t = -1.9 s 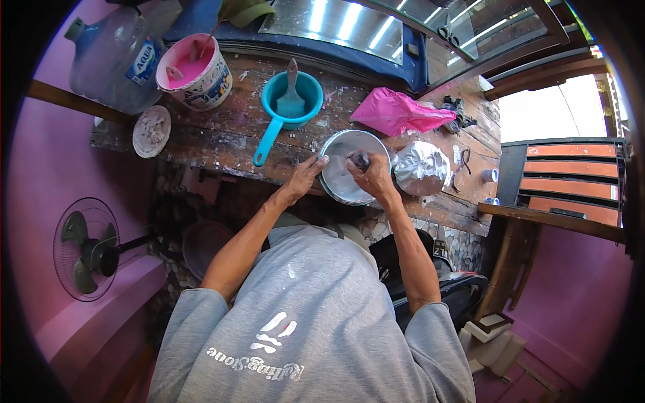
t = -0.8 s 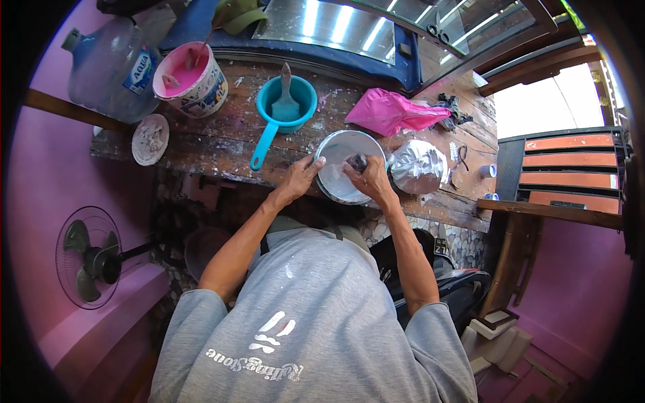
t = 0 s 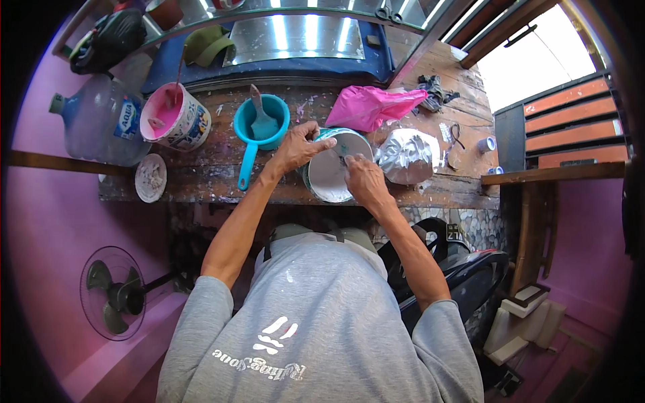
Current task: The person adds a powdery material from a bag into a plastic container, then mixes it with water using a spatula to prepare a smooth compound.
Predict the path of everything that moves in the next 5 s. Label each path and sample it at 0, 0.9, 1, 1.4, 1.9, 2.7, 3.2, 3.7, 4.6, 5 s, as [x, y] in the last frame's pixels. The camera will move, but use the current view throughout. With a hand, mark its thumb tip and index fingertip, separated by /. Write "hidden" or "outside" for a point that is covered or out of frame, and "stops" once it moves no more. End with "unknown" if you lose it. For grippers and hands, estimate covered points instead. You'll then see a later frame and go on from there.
teal and white plastic mixing bucket: [337, 165] [349, 163] stops
dark-handled mixing spatula: [345, 160] [341, 173] [352, 172] [349, 175] [339, 176] [344, 176] [343, 175] [353, 151] [336, 176] [342, 176]
left hand: [333, 142]/[313, 144] [350, 131]/[326, 136] [349, 133]/[325, 137] [352, 133]/[329, 138] [346, 132]/[324, 137] stops
right hand: [348, 171]/[350, 165] [344, 181]/[346, 180] [355, 177]/[357, 177] [354, 181]/[354, 183] [342, 182]/[345, 183] [346, 183]/[347, 185] [346, 177]/[348, 180] [354, 159]/[355, 160] [340, 179]/[341, 178] [345, 180]/[346, 178]

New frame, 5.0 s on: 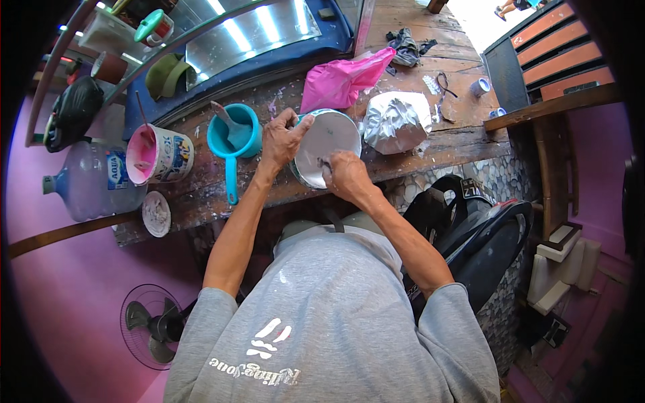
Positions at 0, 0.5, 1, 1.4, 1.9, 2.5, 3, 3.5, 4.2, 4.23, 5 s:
dark-handled mixing spatula: [324, 163] [318, 167] [329, 154] [334, 153] [337, 149] [333, 150] [310, 149] [316, 150] [326, 152] [327, 157] [314, 150]
right hand: [329, 166]/[331, 165] [322, 172]/[325, 171] [330, 159]/[330, 159] [336, 159]/[337, 159] [341, 153]/[343, 152] [339, 155]/[340, 153] [317, 157]/[317, 154] [327, 159]/[324, 156] [330, 159]/[332, 159] [329, 161]/[332, 161] [319, 153]/[321, 152]

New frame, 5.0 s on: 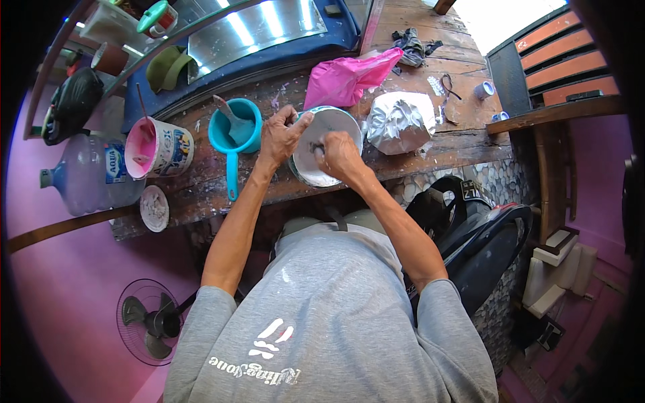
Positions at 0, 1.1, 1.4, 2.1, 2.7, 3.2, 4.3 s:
dark-handled mixing spatula: [317, 147] [337, 134] [329, 158] [317, 153] [319, 155] [320, 162] [318, 137]
right hand: [322, 151]/[324, 150] [339, 141]/[342, 137] [333, 159]/[335, 155] [322, 160]/[322, 155] [329, 165]/[326, 160] [321, 167]/[325, 166] [322, 144]/[325, 142]

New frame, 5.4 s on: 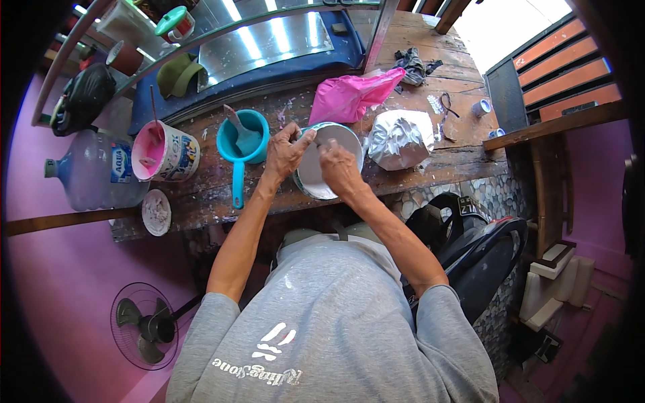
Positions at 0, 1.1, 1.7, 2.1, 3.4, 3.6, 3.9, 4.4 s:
teal and white plastic mixing bucket: [329, 160] [328, 163] [328, 164] [325, 162] [315, 161] stops
dark-handled mixing spatula: [321, 144] [325, 176] [327, 166] [333, 172] [316, 164] [323, 153] [325, 152] [338, 164]
left hand: [313, 133]/[296, 144] [315, 135]/[297, 147] [317, 137]/[299, 146] [312, 136]/[294, 148] [292, 140]/[280, 153] [295, 141]/[281, 155] [298, 138]/[285, 152] [304, 137]/[290, 149]
right hand: [327, 157]/[325, 153] [327, 181]/[328, 176] [329, 169]/[333, 169] [333, 174]/[337, 170] [318, 166]/[323, 164] [323, 157]/[328, 154] [323, 158]/[328, 156] [339, 168]/[344, 164]

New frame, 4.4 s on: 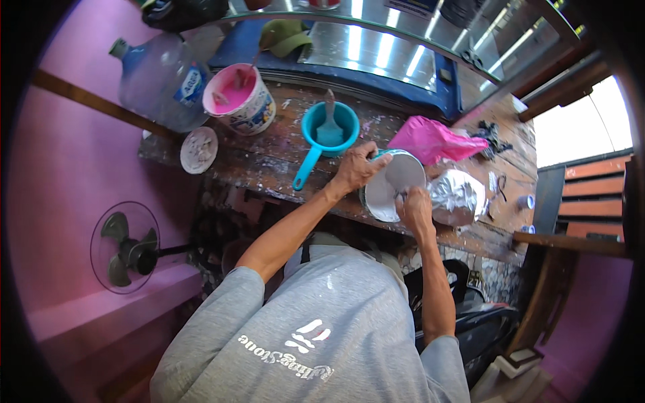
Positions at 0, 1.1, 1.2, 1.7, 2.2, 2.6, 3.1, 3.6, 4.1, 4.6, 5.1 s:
teal and white plastic mixing bucket: [393, 185] [388, 181] [385, 180] [383, 180] [369, 183] [388, 185] stops
dark-handled mixing spatula: [401, 194] [388, 181] [393, 172] [394, 174] [387, 184] [389, 185] [384, 186] [389, 192] [401, 181] [398, 189] [398, 195]
left hand: [390, 158]/[371, 161] [379, 153]/[360, 159] [377, 152]/[358, 159] [374, 156]/[356, 159] [343, 184]/[345, 162] [366, 196]/[362, 179] [366, 196]/[360, 176] [368, 195]/[361, 174] stops
right hand: [401, 198]/[405, 197] [387, 188]/[392, 185] [393, 177]/[397, 176] [393, 180]/[399, 176] [387, 188]/[393, 182] [390, 188]/[390, 190] [383, 190]/[385, 192] [391, 193]/[394, 195] [402, 186]/[405, 182] [397, 194]/[404, 190] [402, 196]/[404, 195]

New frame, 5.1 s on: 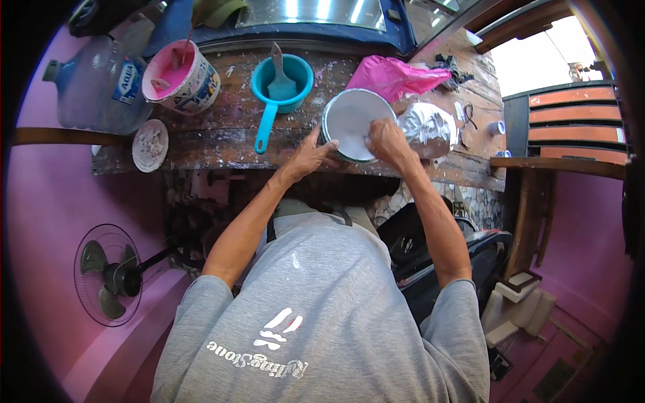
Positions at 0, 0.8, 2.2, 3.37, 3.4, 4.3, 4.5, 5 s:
teal and white plastic mixing bucket: [359, 126] [358, 127] [366, 142] [366, 142] [366, 142] [365, 136] [368, 140] [366, 135]
dark-handled mixing spatula: [368, 136] [352, 130] [365, 157] [388, 147] [389, 147] [370, 150] [381, 139] [363, 129]
left hand: [340, 142]/[328, 119] [339, 146]/[331, 124] [342, 172]/[334, 132] [343, 170]/[334, 128] [343, 170]/[334, 128] [344, 161]/[331, 121] [344, 165]/[335, 124] [340, 158]/[331, 120]
right hand: [372, 136]/[374, 135] [352, 134]/[354, 136] [365, 159]/[368, 157] [386, 150]/[390, 149] [388, 150]/[393, 150] [367, 152]/[373, 151] [382, 146]/[385, 144] [367, 140]/[368, 136]

